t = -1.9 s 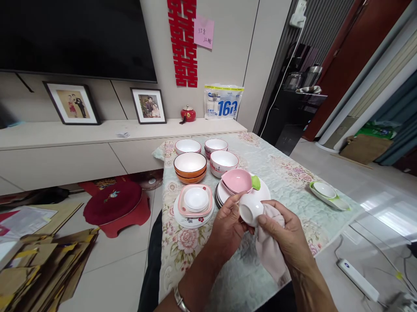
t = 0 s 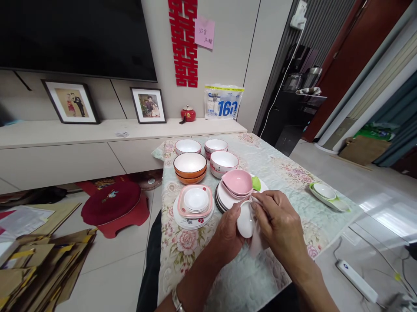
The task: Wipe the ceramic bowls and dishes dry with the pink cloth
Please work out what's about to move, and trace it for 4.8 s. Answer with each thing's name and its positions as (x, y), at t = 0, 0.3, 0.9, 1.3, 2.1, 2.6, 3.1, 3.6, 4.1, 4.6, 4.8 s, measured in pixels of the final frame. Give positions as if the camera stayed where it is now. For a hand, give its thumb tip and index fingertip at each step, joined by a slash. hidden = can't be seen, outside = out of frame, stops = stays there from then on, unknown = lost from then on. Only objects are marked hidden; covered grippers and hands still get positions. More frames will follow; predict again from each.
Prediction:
small white dish: (246, 220) (243, 223) (241, 217) (245, 224) (240, 212) (240, 216) (238, 210) (243, 215) (254, 209) (252, 214) (251, 216)
pink cloth: (257, 233) (253, 235) (249, 227) (256, 234) (245, 236) (246, 235) (249, 255) (256, 246) (273, 227) (261, 219) (257, 215)
left hand: (240, 202)/(253, 204) (233, 201)/(258, 205) (228, 198)/(253, 205) (241, 209)/(257, 212) (231, 202)/(247, 201) (238, 207)/(244, 204) (231, 204)/(242, 199) (232, 201)/(244, 196) (253, 215)/(250, 215) (252, 219)/(249, 224) (258, 222)/(252, 226)
right hand: (256, 203)/(251, 194) (245, 209)/(238, 201) (248, 239)/(237, 248) (254, 208)/(247, 199) (245, 225)/(234, 224) (246, 215)/(236, 211) (243, 232)/(233, 219) (249, 229)/(243, 224) (267, 210)/(262, 200) (246, 223)/(237, 208) (263, 210)/(255, 207)

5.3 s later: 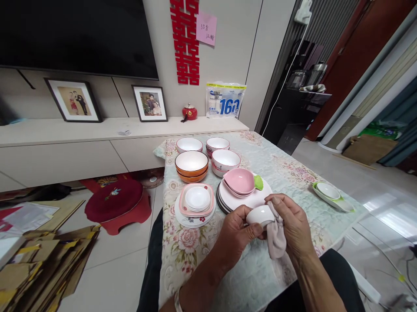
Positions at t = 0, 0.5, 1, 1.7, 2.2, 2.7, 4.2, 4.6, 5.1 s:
small white dish: (260, 215) (256, 215) (257, 218) (260, 216) (254, 210) (234, 195) (331, 186) (328, 187) (325, 186)
pink cloth: (276, 235) (269, 234) (273, 235) (275, 234) (266, 233) hidden (232, 243) stops
left hand: (264, 224)/(259, 223) (260, 221)/(259, 221) (264, 225)/(261, 224) (263, 223)/(260, 222) (248, 214)/(247, 212) (235, 203)/(233, 202) (249, 223)/(260, 216) (245, 222)/(257, 215) (230, 217)/(239, 208)
right hand: (272, 198)/(266, 202) (270, 199)/(265, 204) (265, 203)/(263, 209) (271, 198)/(267, 206) (272, 198)/(261, 204) (231, 238)/(225, 218) (333, 191)/(327, 193) (331, 193)/(323, 193) (331, 193)/(325, 191)

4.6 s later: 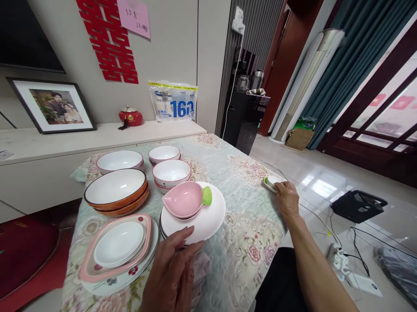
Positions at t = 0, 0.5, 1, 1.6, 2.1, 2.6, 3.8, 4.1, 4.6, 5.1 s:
small white dish: (120, 241) (120, 241) (120, 241) (117, 246) (143, 252) (123, 268) (126, 278) (148, 275) (157, 296) (162, 287)
pink cloth: (200, 270) (200, 270) (200, 270) (200, 270) (200, 270) (200, 270) (177, 282) (185, 271) (164, 271) (158, 267)
left hand: (188, 261)/(201, 246) (162, 265)/(174, 248) (99, 277)/(112, 253) (96, 269)/(115, 263) (114, 278)/(115, 253) (94, 287)/(112, 243) (94, 294)/(117, 243) (117, 286)/(143, 243) (144, 307)/(166, 253) (146, 281)/(161, 267)
right hand: (278, 186)/(273, 187) (277, 187)/(273, 186) (237, 202)/(231, 191) (163, 259)/(141, 260) (159, 260)/(149, 270) (164, 268)/(153, 273) (196, 257)/(206, 264) (189, 256)/(192, 262) (172, 251)/(166, 258) (163, 261)/(158, 271)

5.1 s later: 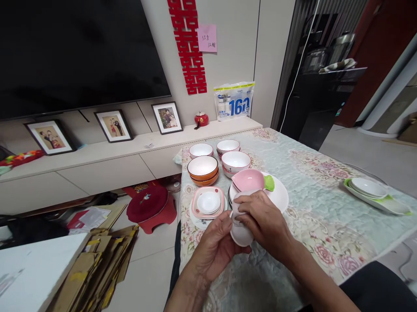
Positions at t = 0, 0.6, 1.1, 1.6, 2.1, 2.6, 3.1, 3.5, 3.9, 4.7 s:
small white dish: (240, 229) (240, 236) (236, 217) (229, 212) (231, 214) (232, 208) (226, 207) (225, 204) (227, 210) (230, 205)
pink cloth: (239, 215) (241, 205) (249, 205) (238, 206) (241, 203) (242, 212) (242, 205) (242, 201) hidden hidden
left hand: (233, 220)/(239, 217) (231, 215)/(243, 217) (242, 227)/(240, 208) (232, 219)/(228, 200) (231, 219)/(230, 202) (235, 218)/(229, 194) (217, 199)/(226, 196) (227, 209)/(221, 191) (218, 199)/(231, 198) (229, 208)/(232, 200)
right hand: (241, 213)/(238, 217) (240, 218)/(236, 223) (247, 208)/(247, 218) (237, 221)/(230, 226) (241, 216)/(235, 218) (237, 218)/(230, 210) (238, 215)/(227, 214) (236, 217)/(227, 218) (236, 218)/(233, 222) (236, 217)/(233, 221)

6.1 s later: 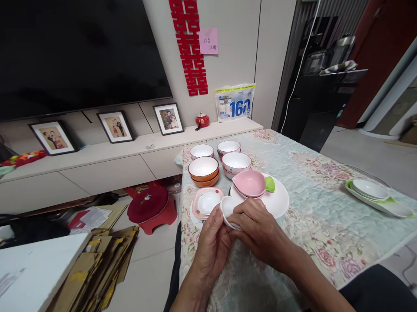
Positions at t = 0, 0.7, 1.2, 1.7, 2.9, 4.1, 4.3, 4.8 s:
small white dish: (230, 211) (234, 213) (233, 215) (238, 219) (238, 219) (234, 215) (237, 213) (241, 217)
pink cloth: hidden (261, 256) (242, 220) (242, 214) (251, 243) (248, 235) (252, 235) (256, 246)
left hand: (223, 208)/(229, 200) (229, 214)/(238, 205) (241, 227)/(231, 200) (244, 233)/(235, 201) (238, 227)/(232, 224) (246, 225)/(232, 229) (247, 225)/(232, 228) (246, 229)/(236, 231)
right hand: (233, 226)/(229, 227) (241, 224)/(231, 228) (243, 220)/(241, 227) (248, 212)/(241, 215) (252, 217)/(245, 207) (249, 211)/(237, 205) (252, 205)/(244, 197) (255, 203)/(247, 195)

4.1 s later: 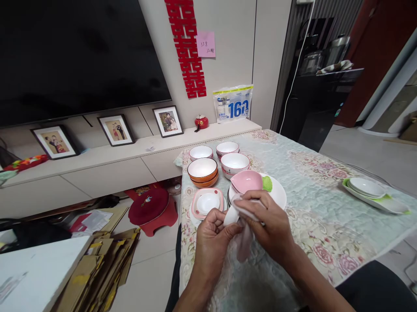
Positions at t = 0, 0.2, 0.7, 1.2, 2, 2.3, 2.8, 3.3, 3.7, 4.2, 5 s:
small white dish: (232, 214) (234, 212) (238, 215) (230, 219) (229, 219) (229, 219) (228, 221) (224, 225) (229, 223) (230, 219) (222, 212)
pink cloth: (245, 233) (248, 233) (252, 243) (243, 232) (244, 215) (244, 214) (242, 220) (233, 219) (242, 223) (243, 233) (231, 228)
left hand: (243, 224)/(230, 227) (244, 223)/(230, 227) (243, 227)/(233, 230) (234, 221)/(231, 216) (234, 221)/(233, 215) (235, 223)/(234, 215) (237, 225)/(234, 219) (236, 226)/(237, 215) (236, 223)/(237, 217) (236, 225)/(236, 216) (227, 218)/(222, 210)
right hand: (246, 210)/(234, 204) (249, 204)/(241, 196) (251, 202)/(244, 194) (244, 211)/(232, 205) (243, 213)/(232, 205) (244, 212)/(233, 204) (241, 217)/(228, 211) (239, 224)/(223, 220) (243, 216)/(230, 210) (246, 213)/(232, 206) (236, 224)/(224, 222)

